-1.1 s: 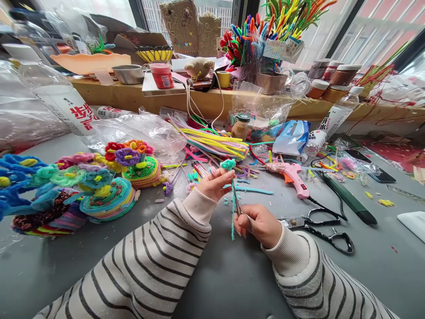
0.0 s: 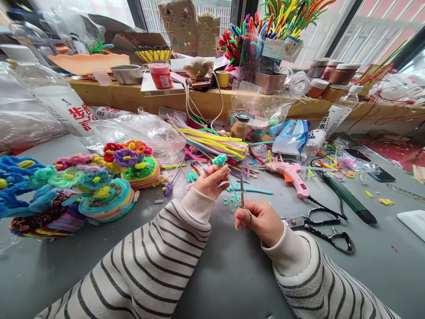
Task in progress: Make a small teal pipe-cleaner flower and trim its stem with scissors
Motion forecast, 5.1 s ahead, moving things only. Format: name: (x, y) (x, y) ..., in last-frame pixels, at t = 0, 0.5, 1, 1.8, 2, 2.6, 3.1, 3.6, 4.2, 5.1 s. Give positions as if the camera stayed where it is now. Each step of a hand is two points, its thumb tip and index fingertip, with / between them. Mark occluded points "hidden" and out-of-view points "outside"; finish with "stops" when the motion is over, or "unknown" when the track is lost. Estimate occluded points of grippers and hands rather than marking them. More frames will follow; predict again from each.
small silver scissors: (242, 202) (247, 200) (239, 204) (235, 219) (237, 217) (236, 215) (237, 215) (237, 216) (236, 216) (237, 210)
left hand: (227, 168)/(222, 171) (238, 178)/(234, 179) (226, 168)/(225, 173) (233, 171)/(229, 179) (233, 171)/(228, 179) (230, 167)/(224, 174) (227, 168)/(223, 175) (235, 174)/(227, 181) (233, 174)/(225, 178) (226, 168)/(222, 173)
right hand: (234, 212)/(238, 229) (234, 207)/(237, 224) (237, 212)/(235, 231) (234, 232)/(232, 241) (234, 228)/(233, 242) (225, 226)/(237, 238) (239, 229)/(234, 241) (237, 232)/(235, 242) (229, 225)/(233, 241) (225, 218)/(239, 235)

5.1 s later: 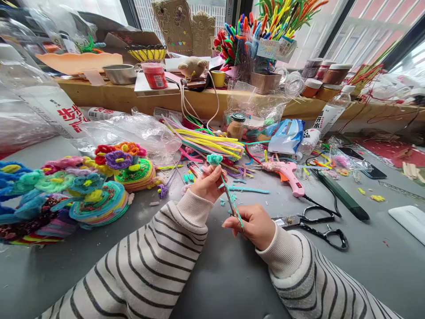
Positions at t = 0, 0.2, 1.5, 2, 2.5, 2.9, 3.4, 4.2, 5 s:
small silver scissors: (233, 211) (246, 199) (235, 217) (234, 214) (236, 213) (236, 218) (236, 218) (235, 213) (234, 218)
left hand: (222, 168)/(217, 174) (215, 163)/(213, 169) (227, 172)/(226, 176) (227, 172)/(224, 176) (222, 169)/(218, 175) (226, 173)/(219, 179) (230, 175)/(223, 181) (225, 172)/(220, 177) (228, 174)/(224, 180)
right hand: (222, 219)/(236, 236) (232, 202)/(240, 219) (235, 231)/(234, 238) (231, 230)/(236, 242) (230, 226)/(242, 240) (239, 237)/(237, 241) (238, 236)/(241, 241) (224, 228)/(241, 241) (229, 235)/(241, 237)

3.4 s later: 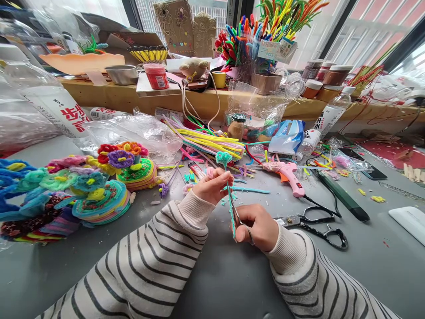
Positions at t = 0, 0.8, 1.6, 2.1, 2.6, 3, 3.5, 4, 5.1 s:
teal pipe-cleaner flower: (226, 172) (222, 169) (226, 172) (221, 168) (226, 166) (222, 166) (224, 168) (218, 165) (219, 165)
small silver scissors: (237, 217) (235, 212) (235, 218) (245, 198) (253, 196) (244, 200) (236, 219) (236, 215) (235, 214)
right hand: (238, 235)/(241, 241) (225, 227)/(241, 240) (230, 233)/(241, 236) (234, 210)/(239, 226) (234, 205)/(232, 214) (245, 213)/(230, 227) (240, 234)/(232, 246) (236, 228)/(236, 243) (239, 225)/(237, 244)

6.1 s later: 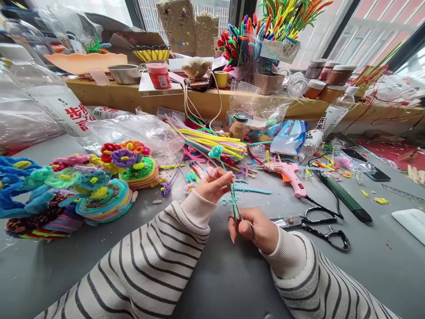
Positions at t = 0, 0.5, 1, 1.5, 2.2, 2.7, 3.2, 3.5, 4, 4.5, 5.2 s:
teal pipe-cleaner flower: (224, 167) (220, 165) (215, 163) (218, 165) (235, 167) (249, 175) (261, 173) (262, 173) (248, 178) (227, 151) (221, 151)
small silver scissors: (237, 214) (235, 210) (243, 202) (260, 193) (256, 196) (271, 185) (277, 187) (279, 187) (270, 199) (265, 195) (283, 188)
left hand: (234, 177)/(225, 181) (229, 172)/(223, 178) (224, 166)/(218, 175) (227, 169)/(221, 175) (243, 187)/(237, 190) (252, 203)/(247, 206) (255, 217)/(250, 216) (255, 217)/(246, 214) (253, 201)/(245, 201) (235, 176)/(229, 177) (231, 173)/(228, 174)
right hand: (240, 225)/(234, 243) (230, 221)/(238, 239) (241, 216)/(244, 237) (240, 200)/(241, 204) (236, 207)/(239, 213) (253, 188)/(248, 193) (255, 189)/(252, 193) (257, 186)/(249, 189) (247, 196)/(244, 195) (243, 194)/(237, 193) (270, 185)/(273, 185)

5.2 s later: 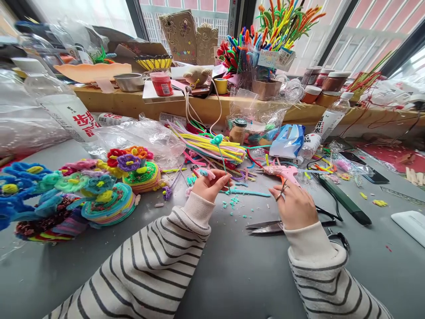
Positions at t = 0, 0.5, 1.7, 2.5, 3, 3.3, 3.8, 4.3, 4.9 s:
teal pipe-cleaner flower: (221, 155) (222, 156) (222, 158) (222, 158) (224, 156) (222, 158) (238, 169) (221, 165) (226, 167)
small silver scissors: (282, 191) (282, 195) (276, 196) (275, 193) (265, 185) (248, 200) (246, 201) (244, 211) (241, 225)
left hand: (231, 176)/(228, 177) (233, 177)/(229, 178) (231, 178)/(228, 179) (232, 177)/(229, 179) (231, 177)/(229, 178) (232, 178)/(228, 179) (245, 197)/(239, 199) (234, 182)/(228, 185) (235, 184)/(227, 188)
right hand: (269, 188)/(272, 188) (273, 194)/(278, 197) (275, 195)/(280, 199) (278, 194)/(281, 197) (260, 190)/(246, 206) (236, 206)/(235, 219) (241, 216)/(231, 233) (248, 222)/(239, 235) (242, 241)/(237, 249)

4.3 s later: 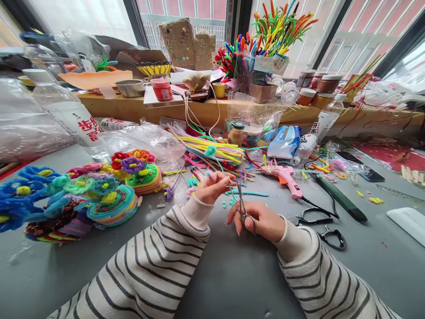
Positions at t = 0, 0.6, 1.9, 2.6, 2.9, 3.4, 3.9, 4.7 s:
teal pipe-cleaner flower: (220, 166) (225, 168) (227, 167) (221, 163) (217, 164) (232, 167) (222, 169) (222, 168)
small silver scissors: (242, 209) (240, 222) (238, 221) (237, 216) (238, 213) (254, 200) (238, 215) (237, 219)
left hand: (233, 181)/(227, 185) (233, 183)/(226, 187) (234, 183)/(228, 186) (230, 178)/(225, 182) (225, 177)/(222, 181) (235, 184)/(234, 189) (226, 177)/(225, 183) (229, 177)/(225, 183)
right hand: (246, 219)/(239, 232) (241, 236)/(236, 246) (240, 231)/(240, 244) (232, 224)/(244, 242) (231, 219)/(246, 241) (236, 208)/(236, 223) (245, 234)/(229, 246) (241, 230)/(240, 252)

